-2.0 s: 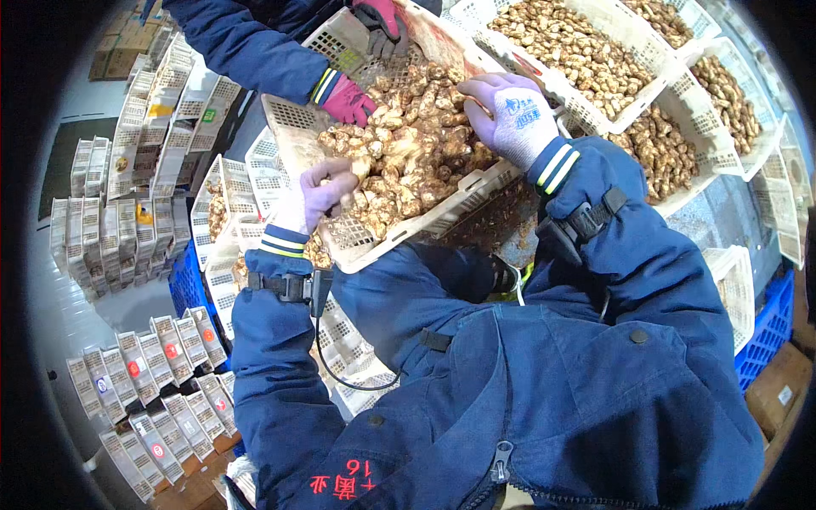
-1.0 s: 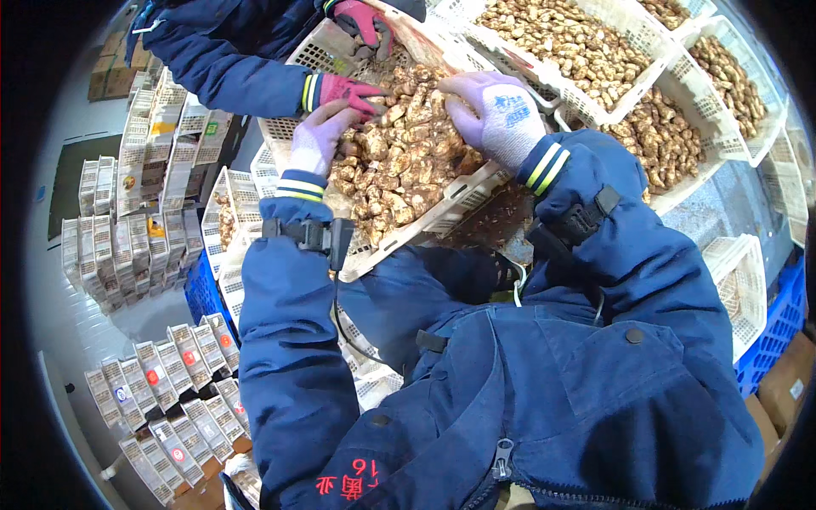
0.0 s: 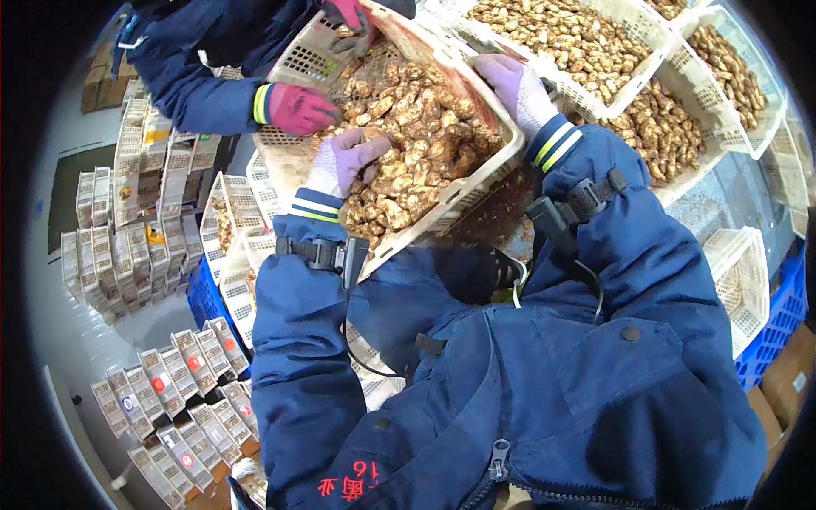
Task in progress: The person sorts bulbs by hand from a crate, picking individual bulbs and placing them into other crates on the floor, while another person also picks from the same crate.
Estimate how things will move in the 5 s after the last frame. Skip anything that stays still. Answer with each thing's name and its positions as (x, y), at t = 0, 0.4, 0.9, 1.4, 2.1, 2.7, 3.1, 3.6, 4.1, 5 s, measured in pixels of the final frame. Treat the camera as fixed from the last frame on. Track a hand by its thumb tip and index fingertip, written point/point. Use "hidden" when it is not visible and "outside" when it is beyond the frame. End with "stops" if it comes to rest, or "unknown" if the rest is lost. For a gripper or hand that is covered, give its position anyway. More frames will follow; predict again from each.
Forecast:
handful of brown bulbs: (362, 166) (345, 159) (346, 181) (353, 205) (286, 266) hidden hidden hidden hidden hidden
few pale brown bulbs: hidden hidden hidden hidden hidden hidden (377, 155) (415, 158) (354, 192) (331, 276)
left hand: (387, 137)/(387, 146) (336, 129)/(359, 121) (342, 148)/(361, 136) (349, 187)/(354, 149) (267, 254)/(273, 254) (368, 138)/(342, 135) (380, 151)/(368, 128) (416, 164)/(419, 146) (353, 169)/(376, 140) (318, 264)/(325, 260)
right hand: (483, 74)/(470, 66) (479, 63)/(472, 64) (482, 59)/(469, 65) (483, 68)/(471, 59) (488, 59)/(476, 62) (480, 83)/(465, 86) (486, 73)/(476, 67) (482, 80)/(470, 70) (486, 76)/(473, 69) (492, 61)/(479, 64)

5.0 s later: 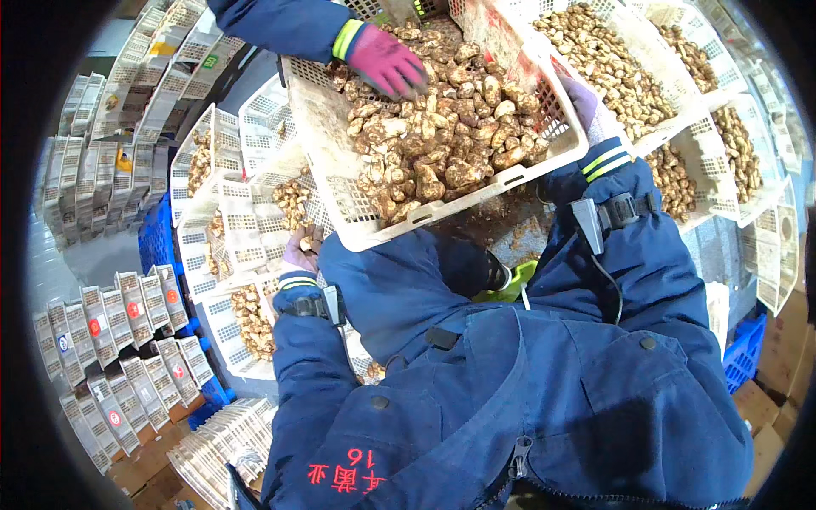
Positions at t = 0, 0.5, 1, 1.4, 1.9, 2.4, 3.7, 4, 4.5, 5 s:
large pale bulb: hidden hidden (384, 131) (425, 68) (397, 97) (427, 154) (290, 251) (290, 251) (309, 252) hidden
left hand: (299, 225)/(307, 223) (240, 122)/(247, 119) (382, 136)/(382, 125) (430, 66)/(435, 70) (372, 91)/(400, 84) (378, 119)/(438, 147) (277, 257)/(291, 236) (274, 263)/(291, 240) (301, 247)/(305, 241) (242, 171)/(257, 160)
right hand: (554, 75)/(538, 73) (544, 87)/(534, 74) (540, 91)/(527, 76) (541, 89)/(530, 75) (562, 72)/(550, 64) (469, 160)/(456, 125) (530, 103)/(523, 92) (530, 104)/(524, 92) (523, 109)/(514, 95) (520, 109)/(516, 95)

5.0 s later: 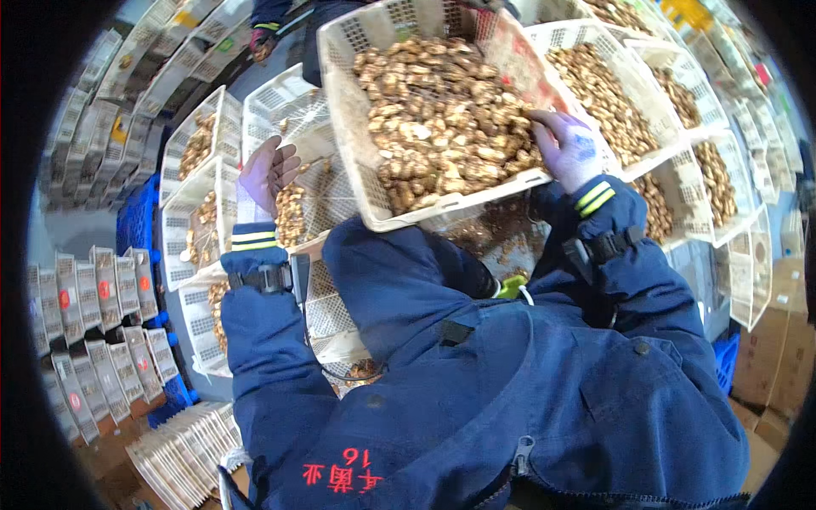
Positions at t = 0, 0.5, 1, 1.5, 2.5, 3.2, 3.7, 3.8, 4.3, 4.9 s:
handful of brown bulbs: hidden hidden hidden (414, 141) hidden (387, 85) (412, 95) (418, 97) (445, 109) (420, 111)
left hand: (267, 141)/(280, 137) (398, 125)/(389, 110) (409, 145)/(410, 133) (413, 142)/(417, 133) (438, 135)/(425, 122) (366, 44)/(402, 55) (445, 114)/(449, 102) (441, 121)/(441, 104) (444, 95)/(459, 84) (485, 130)/(500, 110)
right hand: (539, 127)/(537, 115) (584, 96)/(574, 94) (569, 85)/(557, 83) (565, 85)/(556, 82) (563, 90)/(555, 82) (566, 84)/(556, 82) stops

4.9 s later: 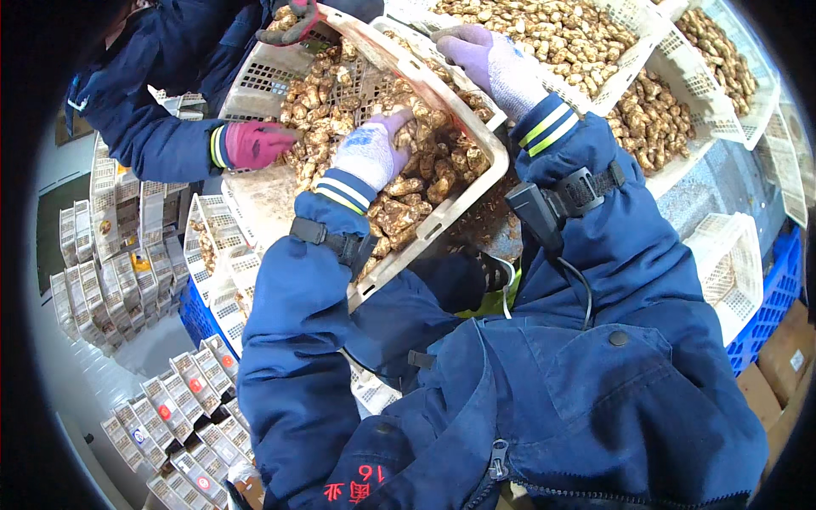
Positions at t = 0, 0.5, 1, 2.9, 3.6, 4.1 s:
handful of brown bulbs: (309, 194) (302, 198) hidden (342, 255) (332, 262) (332, 264)
left hand: (400, 145)/(405, 110) (294, 170)/(298, 147) (377, 115)/(370, 93) (348, 258)/(323, 228) (342, 266)/(322, 236) (342, 266)/(323, 236)
right hand: (443, 42)/(440, 40) (448, 43)/(442, 40) (448, 47)/(442, 41) (488, 60)/(486, 44) (493, 58)/(491, 37) (497, 56)/(496, 34)

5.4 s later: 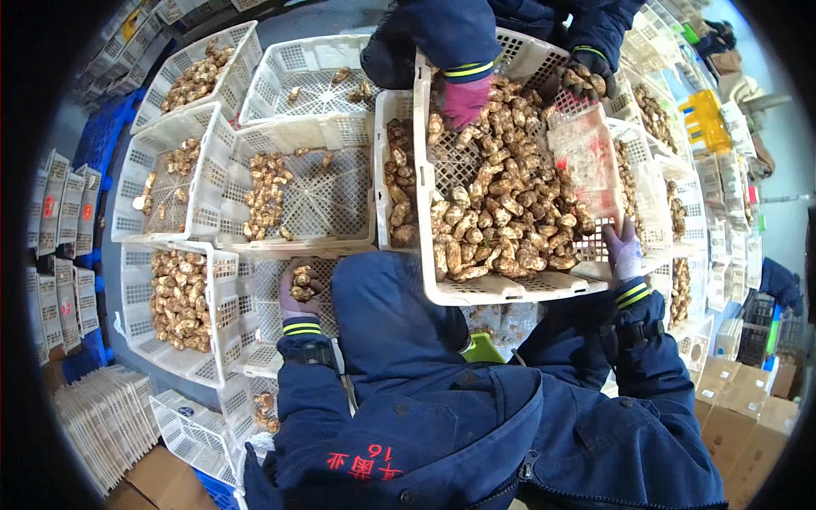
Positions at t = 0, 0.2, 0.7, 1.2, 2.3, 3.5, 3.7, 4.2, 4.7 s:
handful of brown bulbs: (303, 283) (301, 273) (299, 240) hidden hidden hidden hidden hidden hidden
left hand: (289, 263)/(299, 256) (281, 256)/(294, 249) (277, 218)/(289, 218) (361, 121)/(360, 114) (200, 209)/(178, 204) (448, 234)/(447, 208) (447, 229)/(447, 205) (314, 190)/(299, 155) (134, 251)/(121, 245)
right hand: (606, 224)/(610, 217) (607, 226)/(609, 220) (607, 232)/(610, 223) (612, 233)/(615, 223) (592, 212)/(592, 203) (595, 211)/(595, 205) (595, 209)/(596, 202) (592, 207)/(594, 206) (588, 215)/(589, 205)

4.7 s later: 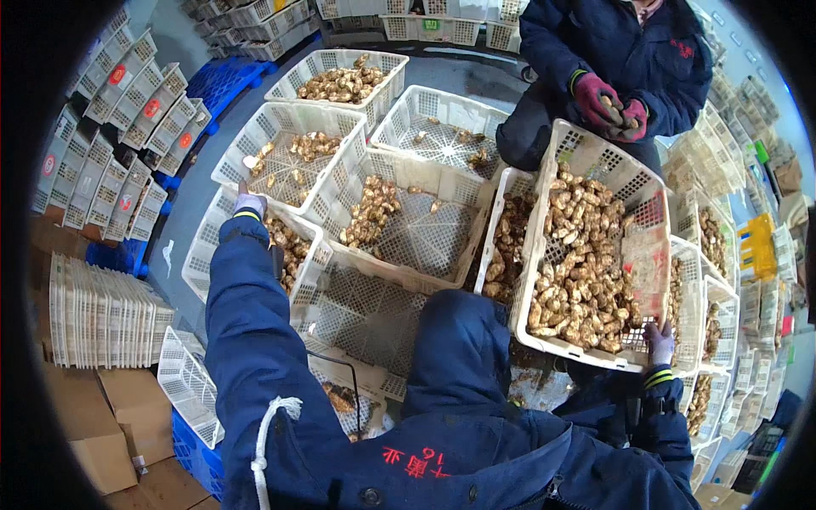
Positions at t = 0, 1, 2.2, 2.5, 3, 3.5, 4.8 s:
left hand: (259, 195)/(247, 184) (399, 193)/(405, 176) (560, 309)/(561, 296) (562, 308)/(563, 294) (589, 271)/(588, 256) (573, 303)/(590, 277) (581, 261)/(596, 247)
right hand: (650, 321)/(653, 313) (657, 327)/(664, 321) (649, 311)/(650, 309) (649, 313)/(649, 309) (682, 290)/(679, 280) (673, 285)/(668, 281) (675, 286)/(670, 281)

